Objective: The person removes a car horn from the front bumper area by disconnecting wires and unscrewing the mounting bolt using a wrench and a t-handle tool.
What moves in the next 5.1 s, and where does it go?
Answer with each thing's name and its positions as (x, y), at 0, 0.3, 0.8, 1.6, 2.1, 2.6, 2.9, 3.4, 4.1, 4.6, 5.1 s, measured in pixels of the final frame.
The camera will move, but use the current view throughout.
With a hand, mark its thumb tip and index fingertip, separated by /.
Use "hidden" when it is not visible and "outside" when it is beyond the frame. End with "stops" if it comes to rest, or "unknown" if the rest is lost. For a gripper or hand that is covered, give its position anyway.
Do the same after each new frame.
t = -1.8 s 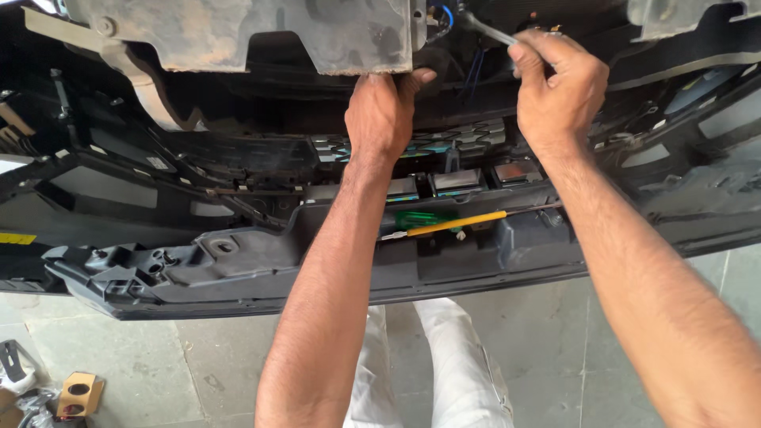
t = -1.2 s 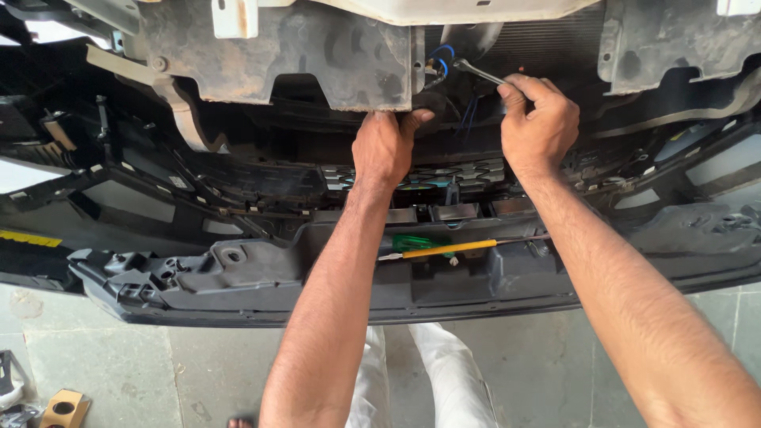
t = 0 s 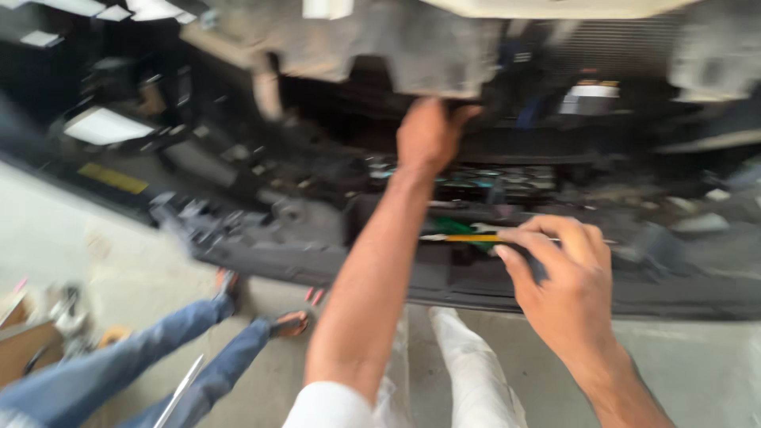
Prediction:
orange T-handle socket wrench: hidden outside (206, 372) (549, 278) (558, 211) (545, 188) (537, 194) (532, 194) (526, 172) (535, 174) (541, 159)
round black car horn with bracket: hidden hidden hidden (465, 102) (470, 108) (469, 104) (473, 109) (458, 102) (438, 112) (453, 116) (450, 110)
left hand: (479, 110)/(454, 98) (469, 91)/(444, 75) (459, 103)/(437, 89) (458, 109)/(436, 93) (460, 109)/(439, 96) (460, 107)/(441, 93) (459, 109)/(441, 94) (446, 107)/(436, 81) (417, 63)/(441, 67) (417, 60)/(440, 64) (411, 63)/(433, 65)
right hand: (502, 254)/(506, 238) (406, 349)/(400, 326) (343, 383)/(346, 330) (495, 395)/(493, 361) (543, 309)/(548, 264) (524, 281)/(529, 236) (513, 281)/(508, 237) (489, 289)/(504, 251) (497, 278)/(504, 280) (499, 290)/(492, 277) (495, 278)/(481, 260)

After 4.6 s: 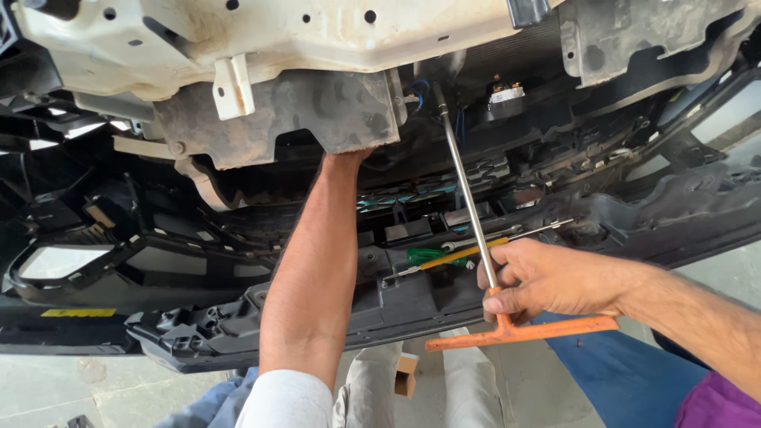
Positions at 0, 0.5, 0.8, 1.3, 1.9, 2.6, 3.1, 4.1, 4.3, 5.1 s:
orange T-handle socket wrench: (471, 212) (459, 208) (478, 199) (481, 196) (481, 201) (479, 198) (481, 197) (490, 204) (494, 194) (490, 196)
left hand: (353, 98)/(377, 93) (348, 102)/(371, 95) (354, 104)/(374, 97) (355, 111)/(374, 103) (353, 117)/(371, 110) (354, 121)/(371, 115) (357, 118)/(374, 112) (362, 93)/(378, 88) (363, 94)/(378, 89) (361, 99)/(376, 95)
right hand: (487, 306)/(480, 291) (475, 301)/(461, 282) (493, 273)/(480, 270) (507, 279)/(492, 268) (490, 278)/(490, 262) (499, 267)/(486, 250) (507, 272)/(479, 252) (513, 280)/(490, 255) (525, 275)/(504, 248) (505, 266)/(508, 270)

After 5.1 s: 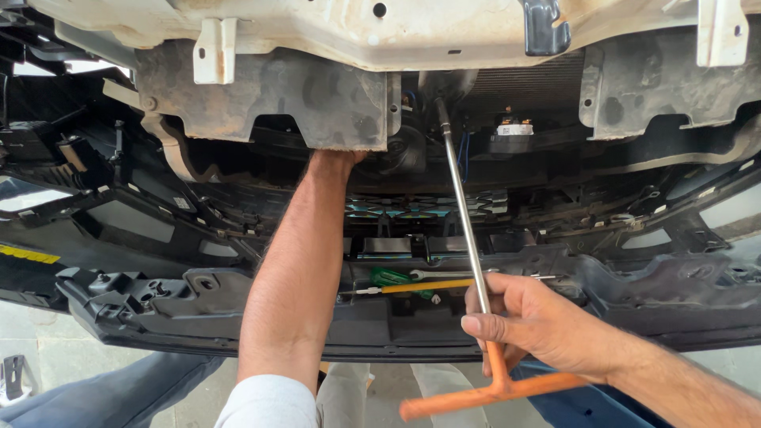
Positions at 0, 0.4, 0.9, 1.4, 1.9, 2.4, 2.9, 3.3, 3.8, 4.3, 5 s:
orange T-handle socket wrench: (471, 244) (473, 241) (483, 242) (488, 241) (485, 240) (495, 236) (495, 233) (509, 261) (487, 291) (435, 278) (439, 281)
left hand: (369, 109)/(386, 107) (370, 112)/(386, 111) (370, 117)/(385, 116) (370, 123)/(385, 123) (370, 128)/(383, 128) unknown
right hand: (469, 321)/(472, 322) (476, 314)/(467, 315) (497, 311)/(485, 310) (489, 313)/(485, 311) (485, 301)/(478, 297) (503, 287)/(491, 289) (505, 282)/(495, 295) (529, 335)/(520, 330) (546, 309)/(529, 276) (475, 283)/(460, 254) (465, 102)/(458, 109)

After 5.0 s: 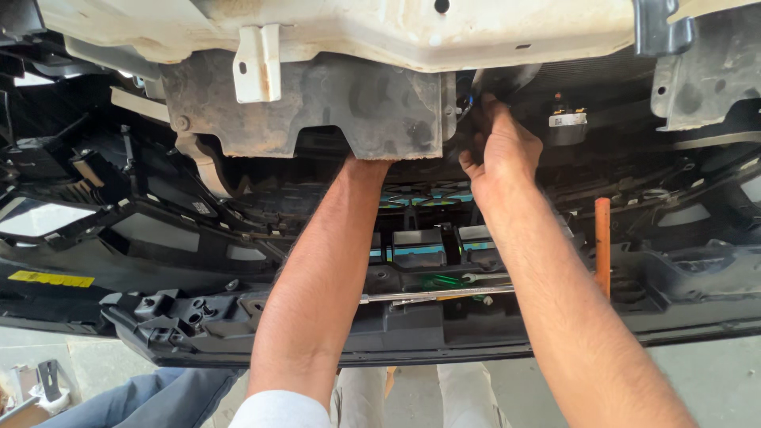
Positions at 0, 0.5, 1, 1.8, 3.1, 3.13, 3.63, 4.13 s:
round black car horn with bracket: hidden hidden (398, 190) (477, 237) (502, 348) (501, 349) (574, 380) (471, 374)
small silver mounting bolt: (476, 97) (505, 125) hidden hidden hidden hidden hidden hidden
right hand: (491, 95)/(481, 102) (513, 131)/(499, 140) (533, 157)/(513, 173) (484, 282)/(495, 229) (615, 392)/(515, 314) (619, 398)/(511, 313) (611, 369)/(566, 416) outside/(477, 396)

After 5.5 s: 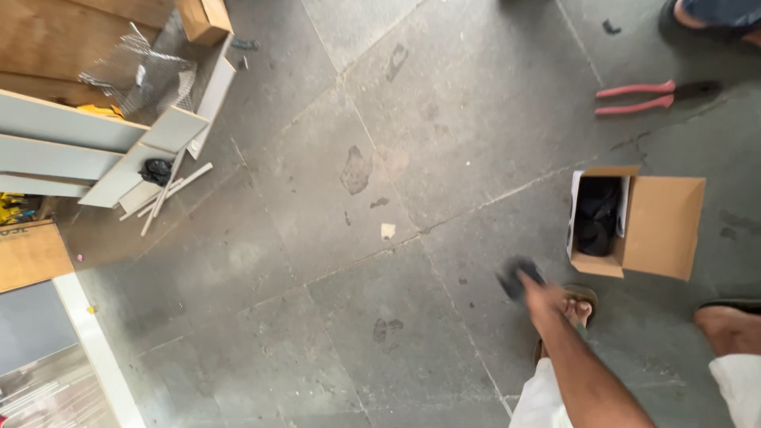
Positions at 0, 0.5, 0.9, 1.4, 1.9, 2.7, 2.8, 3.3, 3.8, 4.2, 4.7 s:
round black car horn with bracket: (518, 278) (365, 68) hidden hidden hidden hidden hidden hidden hidden hidden hidden
left hand: (437, 410)/(435, 419) (461, 393)/(454, 397) (524, 393)/(512, 376) outside outside unknown
right hand: (517, 270)/(529, 277) (504, 340)/(501, 348) (540, 359)/(527, 356) outside unknown

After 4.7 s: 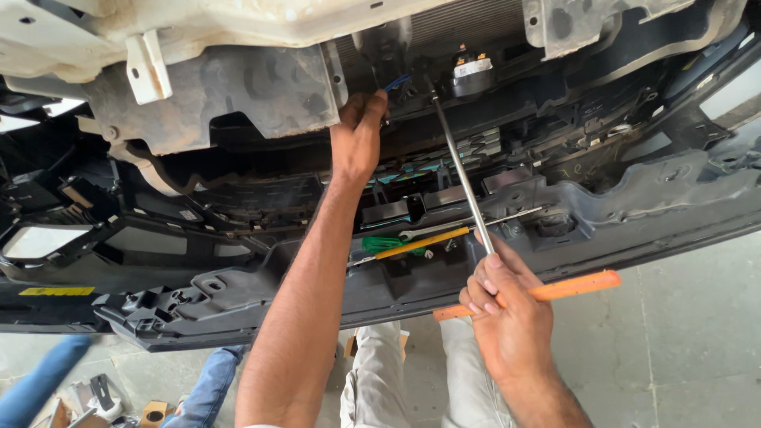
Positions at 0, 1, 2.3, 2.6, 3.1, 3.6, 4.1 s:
orange T-handle socket wrench: (468, 196) (457, 189) (451, 252) (448, 262) (449, 274) (442, 257) (437, 261)
blue horn wires: (395, 84) (397, 95) (420, 119) stops
left hand: (380, 96)/(383, 116) (387, 112)/(381, 120) (419, 241)/(417, 242) (427, 238)/(417, 240) (432, 230)/(455, 202) (403, 237)/(412, 209) (391, 239)/(412, 205)
right hand: (495, 260)/(477, 236) (465, 249)/(469, 226) (517, 229)/(530, 220) (529, 242)/(542, 237) (524, 277)/(547, 257) (520, 254)/(524, 234) (525, 256)/(541, 244)

